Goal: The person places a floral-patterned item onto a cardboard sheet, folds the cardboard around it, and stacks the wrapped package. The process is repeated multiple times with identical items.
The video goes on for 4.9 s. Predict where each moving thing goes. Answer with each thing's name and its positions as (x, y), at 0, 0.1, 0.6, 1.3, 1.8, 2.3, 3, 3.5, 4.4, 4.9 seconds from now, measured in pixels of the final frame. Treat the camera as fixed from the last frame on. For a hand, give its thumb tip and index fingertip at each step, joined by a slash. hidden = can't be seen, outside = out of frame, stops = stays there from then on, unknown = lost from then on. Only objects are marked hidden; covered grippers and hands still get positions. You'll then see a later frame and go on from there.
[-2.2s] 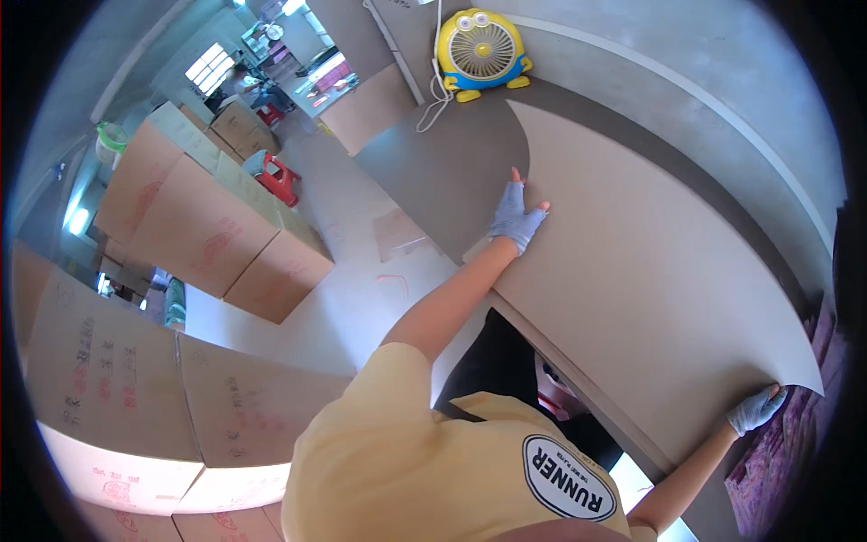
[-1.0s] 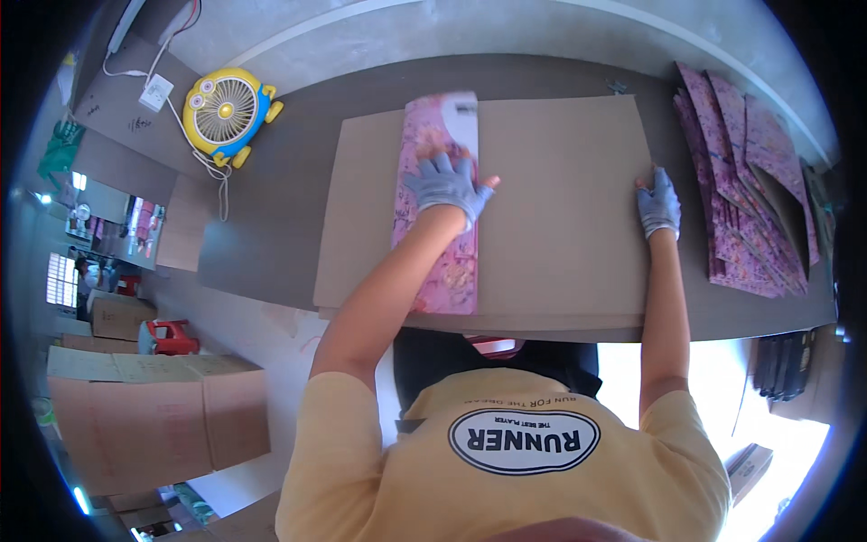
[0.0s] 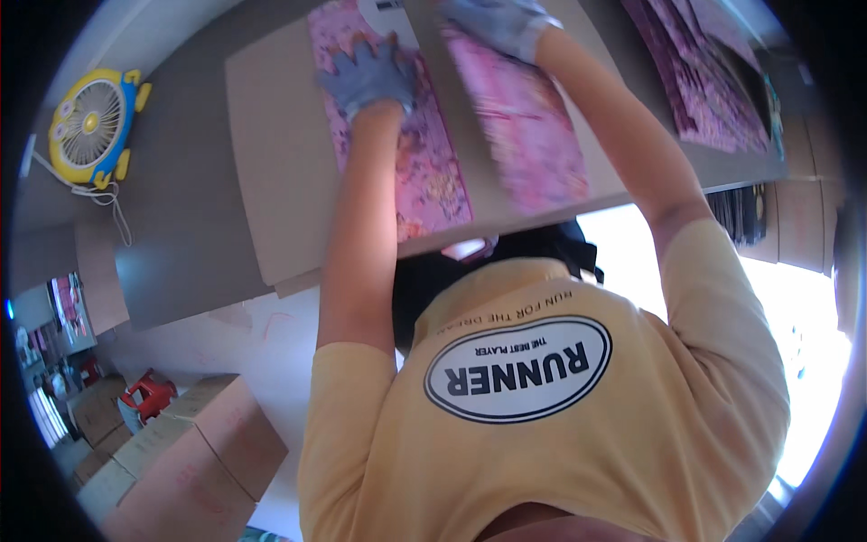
pink floral cardboard sheet with brown back: (440, 115) (451, 126) (450, 135) (435, 112) (438, 114) (426, 111) (447, 90) (430, 123) (558, 145) (755, 42)
left hand: (400, 54)/(382, 32) (399, 56)/(381, 33) (416, 60)/(404, 33) (427, 71)/(404, 40) (429, 61)/(404, 32) (411, 58)/(425, 17) (506, 180)/(486, 137) (478, 194)/(463, 155) (553, 249)/(548, 208) (572, 249)/(577, 206)
right hand: (445, 9)/outside (417, 56)/(413, 21) (432, 80)/(424, 45) (457, 54)/(451, 20) (512, 189)/(501, 136) (264, 58)/(257, 45) (346, 310)/(316, 301) (457, 18)/outside (574, 241)/(570, 243) (755, 96)/(757, 94)

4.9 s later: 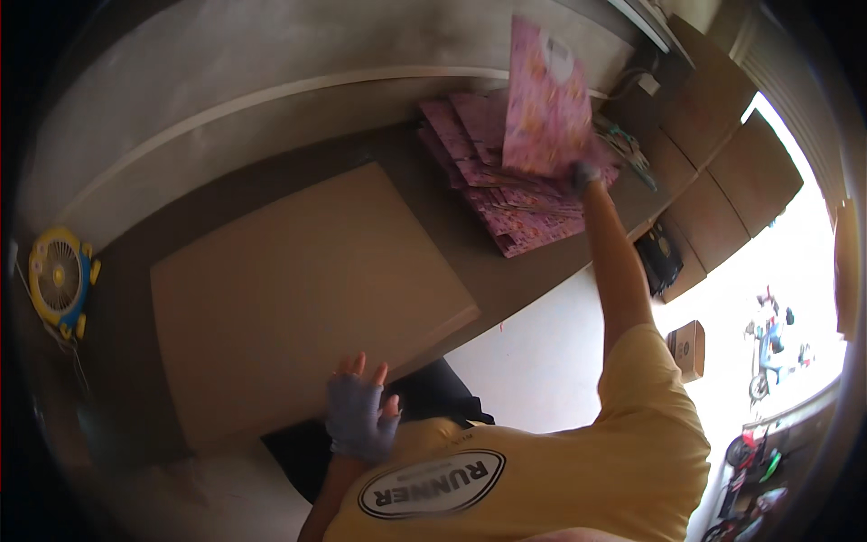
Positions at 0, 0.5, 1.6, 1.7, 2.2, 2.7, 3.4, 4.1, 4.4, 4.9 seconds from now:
pink floral cardboard sheet with brown back: (547, 108) (455, 131) stops
pink floral cardboard sheet with brown back: (312, 298) (312, 298) (312, 298) (312, 298) (312, 298) (274, 317) (283, 313) (288, 317) (280, 317) (309, 314)
stack of brown cardboard sheets: (312, 305) (312, 305) (312, 305) (312, 305) (312, 305) (277, 328) (290, 325) (289, 319) (282, 320) (310, 321)
left hand: (394, 400)/(382, 366) (344, 383)/(327, 359) (345, 377)/(332, 354) (349, 375)/(336, 351) (350, 371)/(344, 344) (358, 397)/(343, 358) (327, 382)/(324, 377) (336, 366)/(315, 339) (339, 361)/(322, 339) (239, 357)/(229, 346)
right hand: (569, 159)/(572, 155) (436, 240)/(440, 206) (397, 211)/(394, 202) (387, 218)/(385, 206) (388, 225)/(390, 214) (395, 228)/(394, 221) (391, 214)/(394, 218) (385, 229)/(387, 214) (390, 217)/(394, 210) (415, 208)/(417, 204)

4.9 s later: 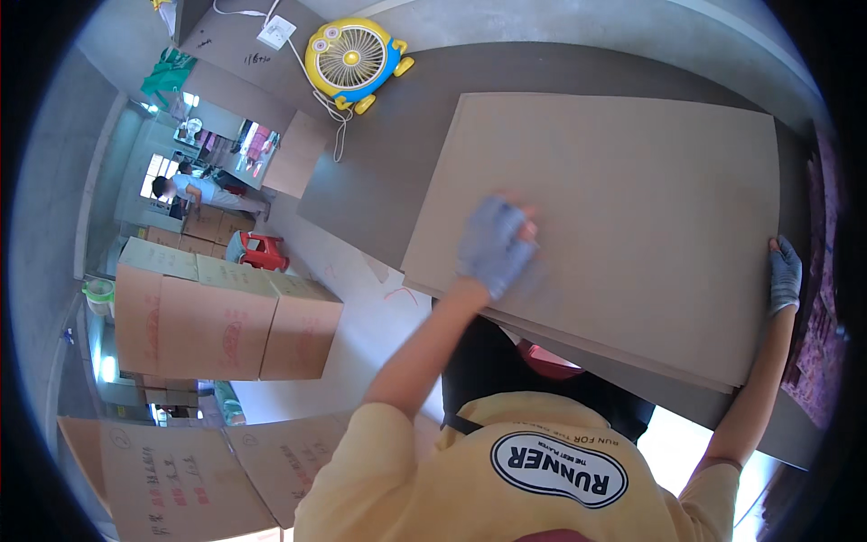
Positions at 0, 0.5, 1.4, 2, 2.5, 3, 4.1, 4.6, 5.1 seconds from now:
pink floral cardboard sheet with brown back: (616, 230) (606, 232) (607, 222) (617, 198) (594, 213) (605, 219) (601, 219) (608, 222) (626, 227)
stack of brown cardboard sheets: (612, 237) (612, 238) (604, 229) (610, 220) (591, 224) (609, 229) (598, 235) stops
left hand: (529, 234)/(528, 217) (461, 204)/(452, 185) (472, 194)/(457, 176) (432, 152)/(431, 153) (424, 150)/(427, 154) (447, 167)/(430, 153) (465, 114)/(466, 118) (600, 151)/(581, 128) (593, 158)/(581, 129)
right hand: (770, 240)/(772, 236) (756, 238)/(763, 225) (761, 233)/(769, 225) (788, 234)/(789, 228) (771, 230)/(768, 222) (758, 240)/(764, 226) (767, 231)/(769, 229) (766, 234)/(770, 230) (784, 243)/(780, 225)

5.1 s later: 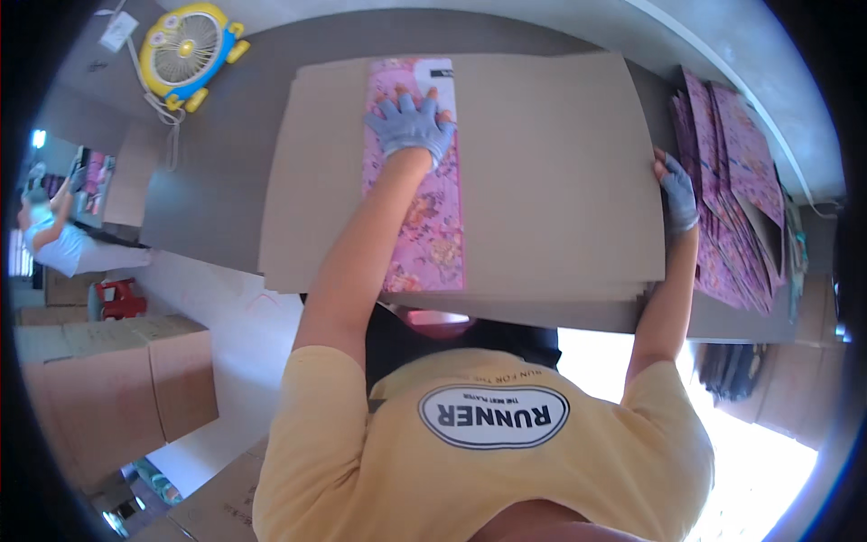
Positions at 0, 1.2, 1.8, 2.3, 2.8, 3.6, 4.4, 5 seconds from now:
pink floral cardboard sheet with brown back: (481, 176) (456, 199) (457, 178) (456, 190) (436, 161) (439, 180) (496, 227) (804, 259)
left hand: (443, 113)/(428, 87) (456, 115)/(454, 88) (447, 124)/(447, 101) (442, 123)/(444, 98) (469, 126)/(458, 97) (495, 247)/(481, 201) (477, 311)/(476, 283) (478, 330)/(486, 313)
right hand: (656, 166)/(648, 151) (455, 183)/(468, 145) (463, 173)/(469, 135) (487, 92)/(495, 62) (490, 225)/(488, 205) (331, 83)/(331, 53) (490, 327)/(490, 273) (770, 302)/(792, 287)

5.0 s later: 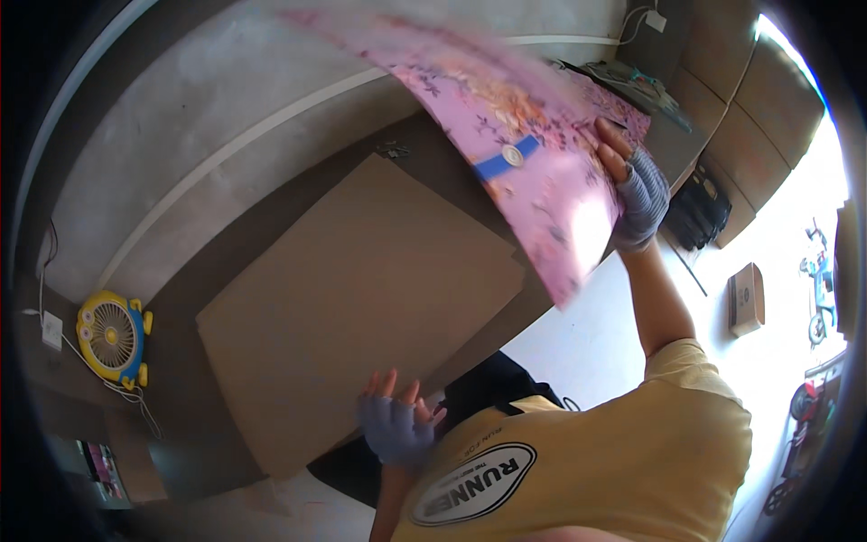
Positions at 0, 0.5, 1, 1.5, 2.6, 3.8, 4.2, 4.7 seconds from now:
pink floral cardboard sheet with brown back: (515, 129) (553, 99) (518, 100) stops
pink floral cardboard sheet with brown back: (359, 305) (359, 305) (359, 305) (366, 294) (363, 315) (382, 289) (388, 301) (394, 312)
left hand: (418, 401)/(413, 387) (387, 369)/(367, 348) (388, 372)/(372, 355) (319, 386)/(308, 381) (212, 358)/(210, 367) (311, 276)/(295, 262) (309, 274)/(296, 262) (320, 266)/(303, 249)
right hand: (586, 168)/(585, 136) (571, 145)/(568, 127) (445, 197)/(456, 188) (467, 172)/(467, 175) (453, 191)/(458, 181) (464, 173)/(442, 163) (343, 298)/(323, 271) (353, 310)/(340, 281)

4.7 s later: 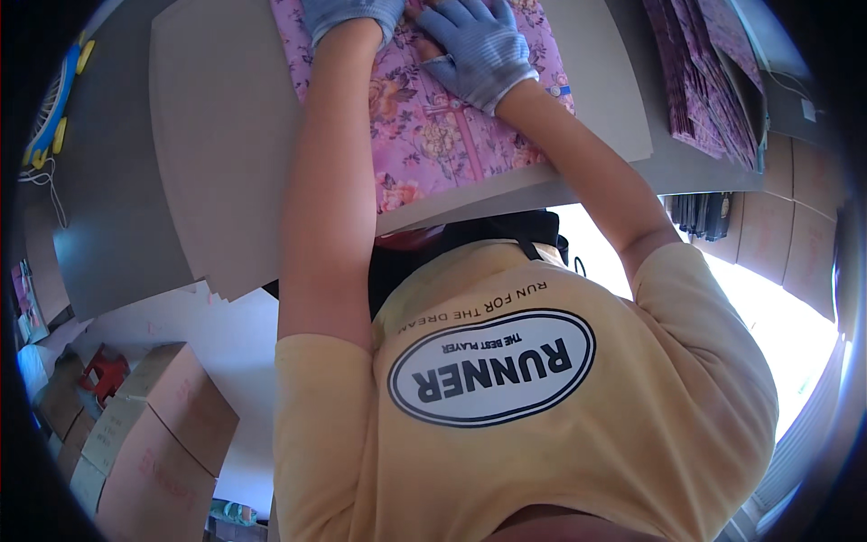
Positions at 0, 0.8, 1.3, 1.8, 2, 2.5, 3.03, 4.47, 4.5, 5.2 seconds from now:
pink floral cardboard sheet with brown back: (433, 81) (420, 59) (416, 50) (415, 39) (437, 48) (432, 59) (424, 49) (740, 76) (737, 68) (719, 42)
left hand: outside outside (389, 0)/outside (440, 2)/outside outside (502, 100)/(466, 52) (513, 195)/(514, 145) (497, 181)/(496, 141) (485, 178)/(481, 137) (498, 171)/(491, 142)
right hand: (426, 54)/(423, 9) (448, 4)/outside (460, 21)/outside (394, 14)/(395, 2) outside (223, 18)/outside (364, 319)/(316, 276) (728, 101)/(729, 87) (724, 99)/(727, 85) (603, 16)/(616, 11)

